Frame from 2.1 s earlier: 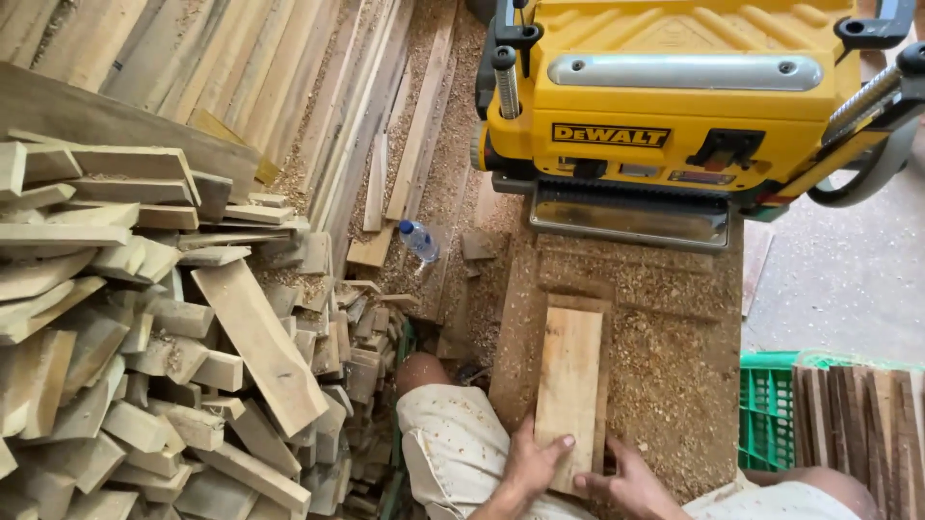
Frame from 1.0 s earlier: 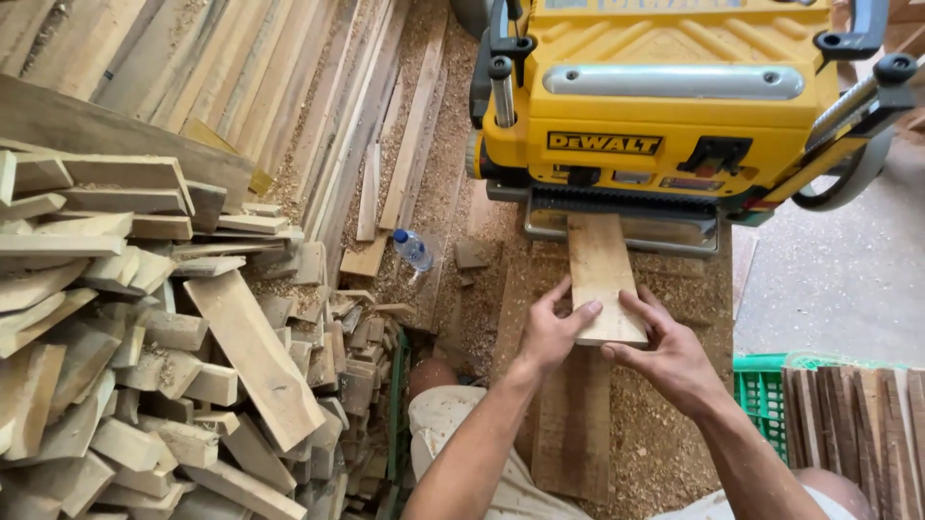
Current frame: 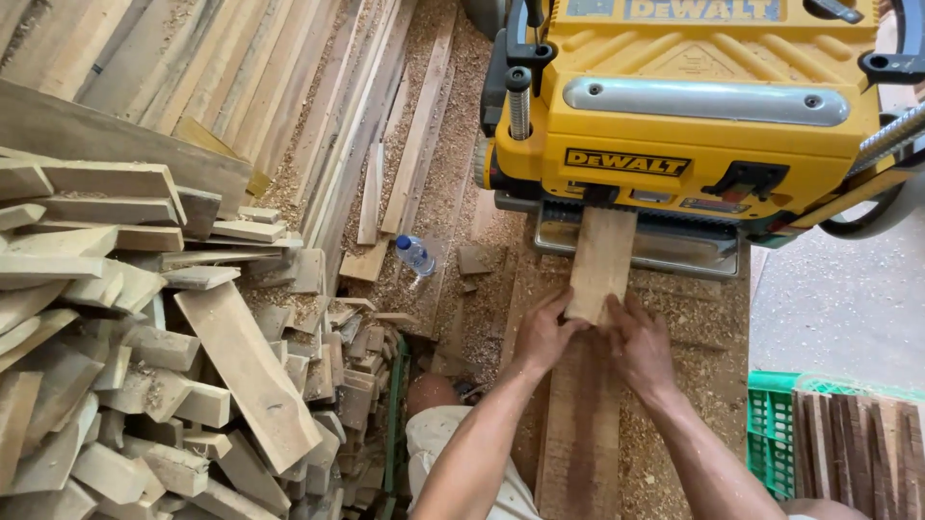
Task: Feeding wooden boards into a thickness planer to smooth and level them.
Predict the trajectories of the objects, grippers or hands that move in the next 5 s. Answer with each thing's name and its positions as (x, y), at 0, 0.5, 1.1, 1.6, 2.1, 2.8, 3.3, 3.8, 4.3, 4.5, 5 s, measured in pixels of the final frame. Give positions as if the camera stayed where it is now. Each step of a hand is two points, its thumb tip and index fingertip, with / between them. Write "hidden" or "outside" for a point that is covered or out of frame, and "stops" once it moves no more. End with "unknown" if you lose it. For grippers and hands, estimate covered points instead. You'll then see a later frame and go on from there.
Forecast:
pale wooden board: (603, 263) (609, 237) (611, 225) (612, 219) hidden hidden hidden hidden hidden hidden hidden
brown board with dark stripe: (584, 426) (584, 426) (584, 426) (584, 426) (584, 426) (584, 426) (584, 426) (577, 421) (590, 391) stops
left hand: (588, 327)/(572, 291) (600, 271)/(585, 249) (603, 247)/(589, 232) (604, 230)/(585, 223) (604, 222)/(584, 221) (596, 219)/(594, 222) (592, 263)/(588, 233) (582, 427)/(542, 390) (586, 410)/(551, 370) (584, 399)/(550, 361) (579, 409)/(549, 365)
right hand: (608, 332)/(609, 300) (620, 274)/(623, 255) (617, 251)/(642, 242) (616, 237)/(640, 248) (621, 230)/(649, 246) (628, 247)/(632, 224) (621, 278)/(635, 240) (619, 410)/(632, 399) (611, 426)/(617, 403) (618, 411)/(617, 387) (609, 428)/(620, 389)

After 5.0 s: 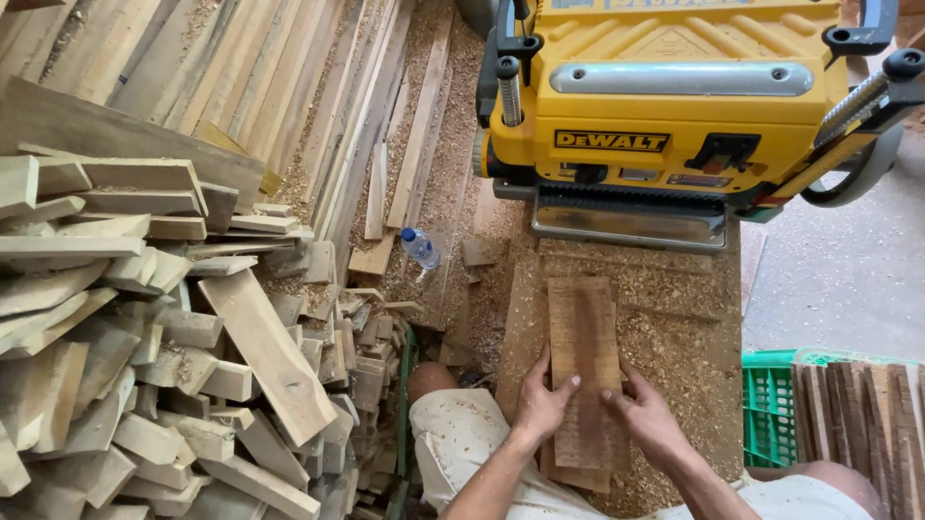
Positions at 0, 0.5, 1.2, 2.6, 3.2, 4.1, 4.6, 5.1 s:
brown board with dark stripe: (587, 373) (591, 371) (601, 339) (600, 241) (604, 223) (606, 208) hidden hidden
left hand: (578, 377)/(549, 339) (585, 438)/(545, 369) (592, 404)/(551, 339) (579, 285)/(568, 256) (583, 254)/(574, 239) (587, 211)/(574, 216) (585, 217)/(577, 220) (586, 250)/(578, 226)
right hand: (607, 391)/(617, 357) (614, 475)/(614, 389) (630, 414)/(625, 348) (607, 297)/(616, 263) (618, 251)/(624, 239) (624, 220)/(637, 220) (632, 212)/(645, 217) (627, 239)/(632, 219)

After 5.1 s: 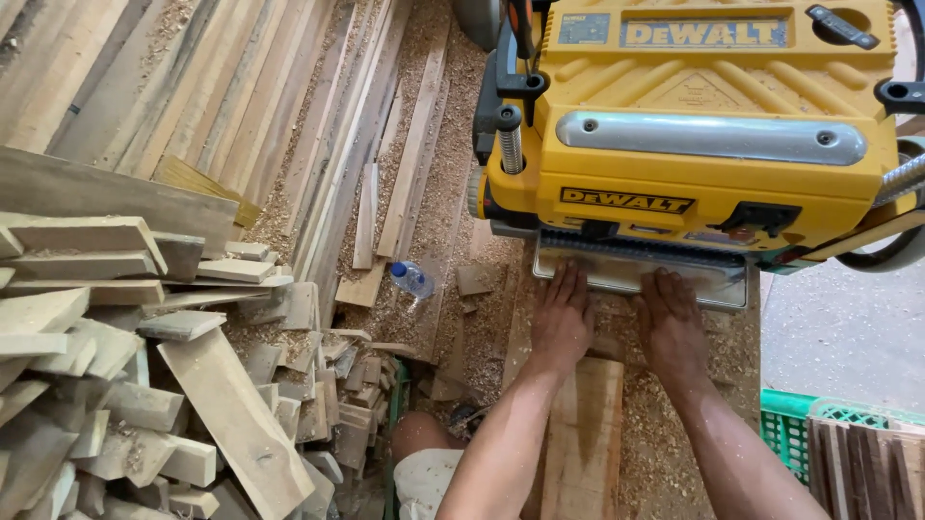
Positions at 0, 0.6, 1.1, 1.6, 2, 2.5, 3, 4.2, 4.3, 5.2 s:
pale board with dark wedge mark: (585, 446) (585, 446) (582, 446) (580, 427) (599, 437) (607, 409) (611, 383) (606, 286) (608, 282) (614, 264)
left hand: (593, 302)/(584, 274) (590, 320)/(582, 276) (575, 414)/(537, 369) (587, 489)/(541, 450) (591, 507)/(558, 453) outside/(555, 432) outside/(556, 411) (595, 355)/(580, 312) (599, 346)/(583, 302) (592, 284)/(587, 262)
right hand: (639, 295)/(645, 272) (645, 315)/(646, 283) (644, 363)/(641, 380) (594, 499)/(600, 479) (628, 516)/(647, 471) outside/(657, 440) outside/(676, 445) (631, 359)/(629, 326) (627, 347)/(630, 313) (635, 293)/(639, 276)

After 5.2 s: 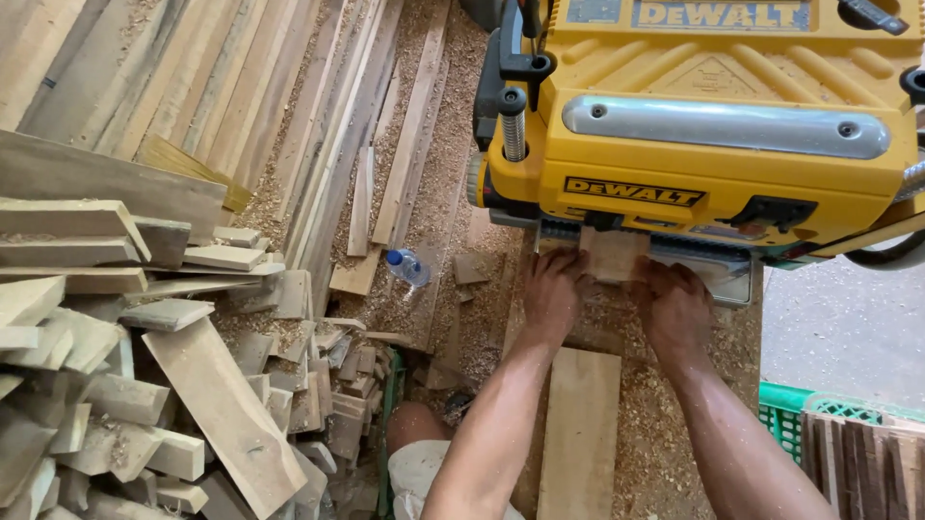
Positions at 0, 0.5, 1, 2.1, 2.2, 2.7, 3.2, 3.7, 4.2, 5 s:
plain yellowish wooden board: (582, 439) (582, 439) (582, 439) (578, 429) (579, 430) (588, 432) (606, 416) (601, 392) (620, 306) (606, 315)
left hand: (592, 273)/(588, 251) (591, 258)/(586, 245) (591, 292)/(585, 264) (587, 485)/(536, 443) (584, 480)/(542, 447) (575, 472)/(547, 444) outside/(556, 440) outside/(547, 414) (619, 423)/(572, 340) (592, 435)/(567, 367)
right hand: (637, 284)/(640, 266) (638, 266)/(648, 253) (642, 283)/(647, 266) (594, 486)/(601, 455) (591, 490)/(598, 456) (609, 489)/(612, 457) outside/(656, 444) (637, 515)/(658, 430) (651, 431)/(681, 363) (617, 441)/(648, 387)

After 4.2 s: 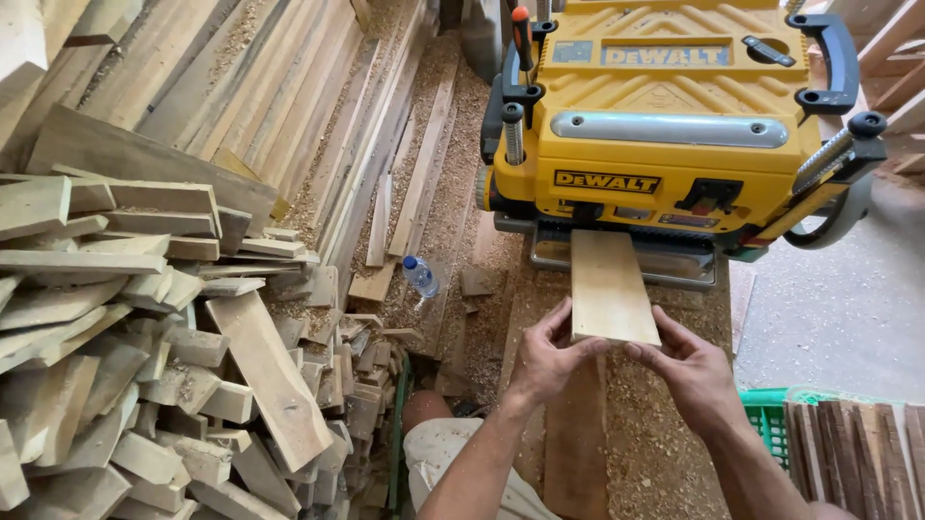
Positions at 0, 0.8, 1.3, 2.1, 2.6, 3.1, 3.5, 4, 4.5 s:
plain yellowish wooden board: (610, 287) (599, 304) (595, 278) (597, 256) (603, 252) (602, 246) (603, 242) hidden hidden
left hand: (604, 342)/(567, 299) (587, 387)/(565, 334) (582, 332)/(562, 297) (582, 284)/(567, 265) (584, 268)/(569, 259) (589, 254)/(572, 247) (590, 241)/(570, 245) (595, 233)/(571, 241) (589, 254)/(572, 249)
right hand: (630, 350)/(656, 308) (609, 392)/(635, 350) (592, 341)/(613, 314) (609, 291)/(626, 270) (614, 276)/(635, 271) (607, 266)/(631, 272) (607, 258)/(643, 271) (615, 248)/(650, 259) (624, 258)/(639, 258)

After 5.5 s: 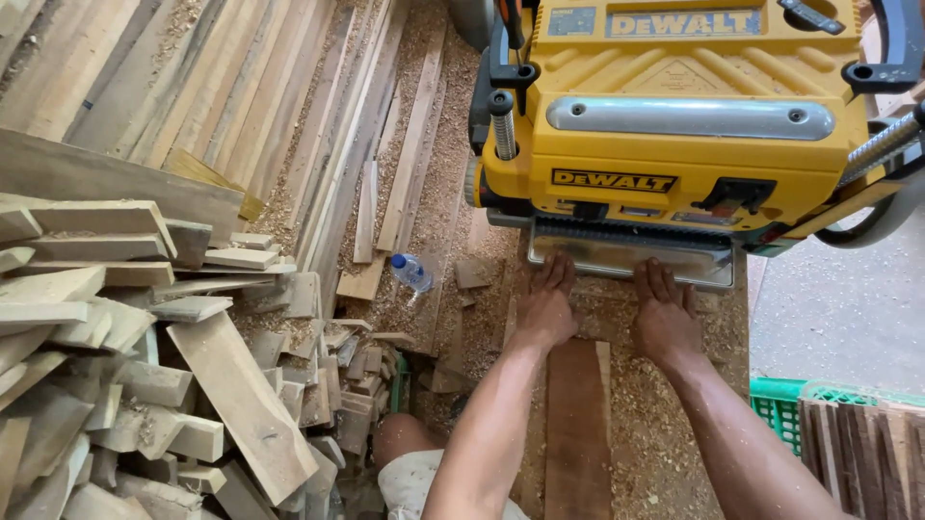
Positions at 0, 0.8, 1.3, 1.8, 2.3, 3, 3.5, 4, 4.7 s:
reddish-brown wooden board: (580, 432) (580, 432) (585, 431) (594, 385) (604, 409) (605, 307) (602, 276) (613, 254) (609, 247)
left hand: (582, 315)/(570, 264) (557, 353)/(538, 334) (571, 446)/(552, 424) (571, 456)/(544, 383) outside/(558, 422) (596, 397)/(578, 338) (587, 329)/(574, 290) (588, 296)/(573, 280) (592, 260)/(575, 257)
right hand: (642, 316)/(642, 267) (625, 348)/(633, 314) (602, 464)/(609, 448) (644, 459)/(639, 404) outside/(655, 453) (631, 408)/(645, 357) (618, 341)/(635, 301) (651, 286)/(656, 267) (638, 265)/(650, 274)

